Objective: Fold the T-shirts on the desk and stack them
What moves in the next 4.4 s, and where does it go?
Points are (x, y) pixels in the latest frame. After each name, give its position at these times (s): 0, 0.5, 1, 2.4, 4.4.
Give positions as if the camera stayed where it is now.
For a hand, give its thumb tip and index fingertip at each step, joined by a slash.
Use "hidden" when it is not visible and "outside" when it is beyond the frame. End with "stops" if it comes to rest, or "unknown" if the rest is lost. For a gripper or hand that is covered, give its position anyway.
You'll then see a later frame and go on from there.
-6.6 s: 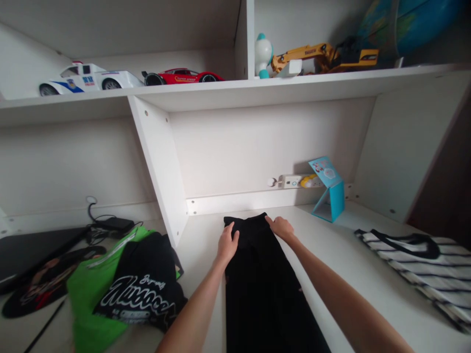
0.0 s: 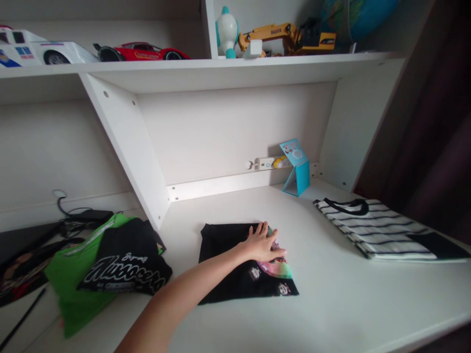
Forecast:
black T-shirt with colorful round print: (243, 263) (245, 256) (249, 258) (307, 290) (357, 218)
black T-shirt with white lettering: (127, 259) (127, 259) (127, 259) (127, 259) (135, 266)
left hand: (288, 256)/(277, 229) (290, 262)/(289, 233) (314, 337)/(312, 284) (248, 258)/(246, 251) (129, 226)/(129, 229)

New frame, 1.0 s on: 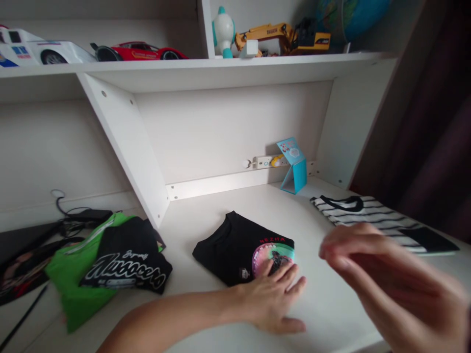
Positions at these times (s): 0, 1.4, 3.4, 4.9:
black T-shirt with colorful round print: (247, 253) (304, 283) (351, 214) (368, 225)
black T-shirt with white lettering: (127, 258) (127, 258) (133, 264) (250, 280)
left hand: (308, 325)/(308, 276) (246, 253)/(244, 246) (129, 224)/(130, 227) (205, 241)/(207, 232)
right hand: (313, 260)/(312, 257) (315, 249)/(312, 244) (320, 214)/(316, 201) (298, 279)/(297, 285)

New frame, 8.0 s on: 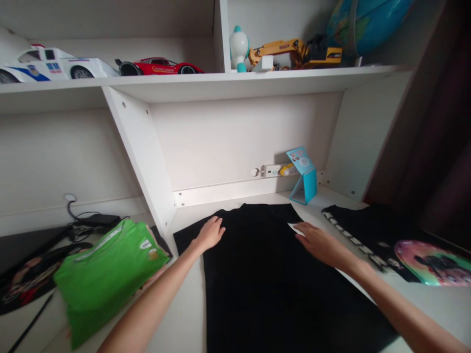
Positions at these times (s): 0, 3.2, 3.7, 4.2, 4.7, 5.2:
black T-shirt with white lettering: (265, 277) (291, 280) (292, 277) (285, 269) (285, 273) (291, 277)
left hand: (221, 228)/(221, 220) (232, 215)/(237, 214) (246, 212)/(248, 216) (244, 225)/(238, 215) (246, 227)/(240, 214) (244, 222)/(238, 212)

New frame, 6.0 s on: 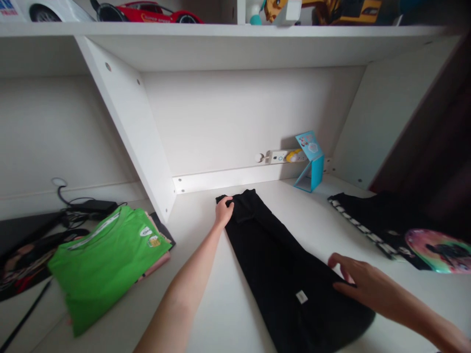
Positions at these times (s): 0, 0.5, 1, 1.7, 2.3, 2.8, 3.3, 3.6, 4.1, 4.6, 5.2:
black T-shirt with white lettering: (283, 270) (282, 269) (279, 266) (269, 260) (268, 276) (271, 283) (282, 304) (263, 259) (263, 257) (262, 238) (265, 241)
left hand: (231, 204)/(233, 200) (230, 203)/(232, 200) (229, 201)/(230, 196) (265, 208)/(256, 194) (265, 213)/(258, 196) outside (254, 318)/(271, 295) (232, 226)/(235, 223) (230, 217)/(227, 218) (236, 208)/(237, 202) (227, 218)/(232, 210)
right hand: (336, 282)/(330, 272) (341, 283)/(339, 273) (331, 285)/(313, 267) (310, 327)/(301, 282) (311, 345)/(301, 301) outside/(311, 328) (355, 314)/(330, 290) (262, 218)/(266, 217) (271, 215)/(273, 212) (277, 200)/(279, 200) (297, 238)/(287, 235)

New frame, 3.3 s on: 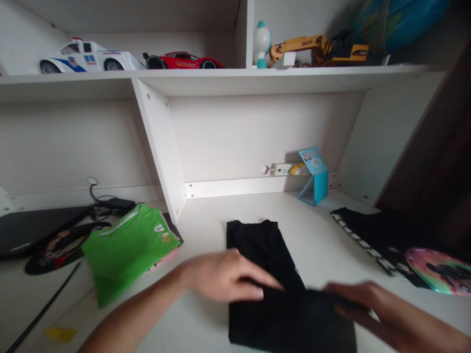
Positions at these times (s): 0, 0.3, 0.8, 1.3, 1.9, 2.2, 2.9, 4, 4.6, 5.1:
black T-shirt with white lettering: (272, 292) (262, 261) (263, 261) (262, 241) (264, 243) (265, 248) (295, 285) (400, 283) (447, 249) (387, 237)
left hand: (247, 296)/(263, 282) (236, 228)/(239, 226) (234, 221)/(232, 222) (241, 212)/(241, 207) (232, 221)/(237, 214) (240, 227)/(244, 219) (247, 247)/(248, 243) (322, 231)/(315, 226) (350, 221)/(332, 209) (206, 211)/(206, 210)
right hand: (338, 309)/(319, 288) (264, 223)/(267, 224) (274, 223)/(276, 220) (278, 208)/(280, 208) (292, 241)/(285, 239) (293, 271)/(295, 271) (315, 304)/(311, 274) unknown

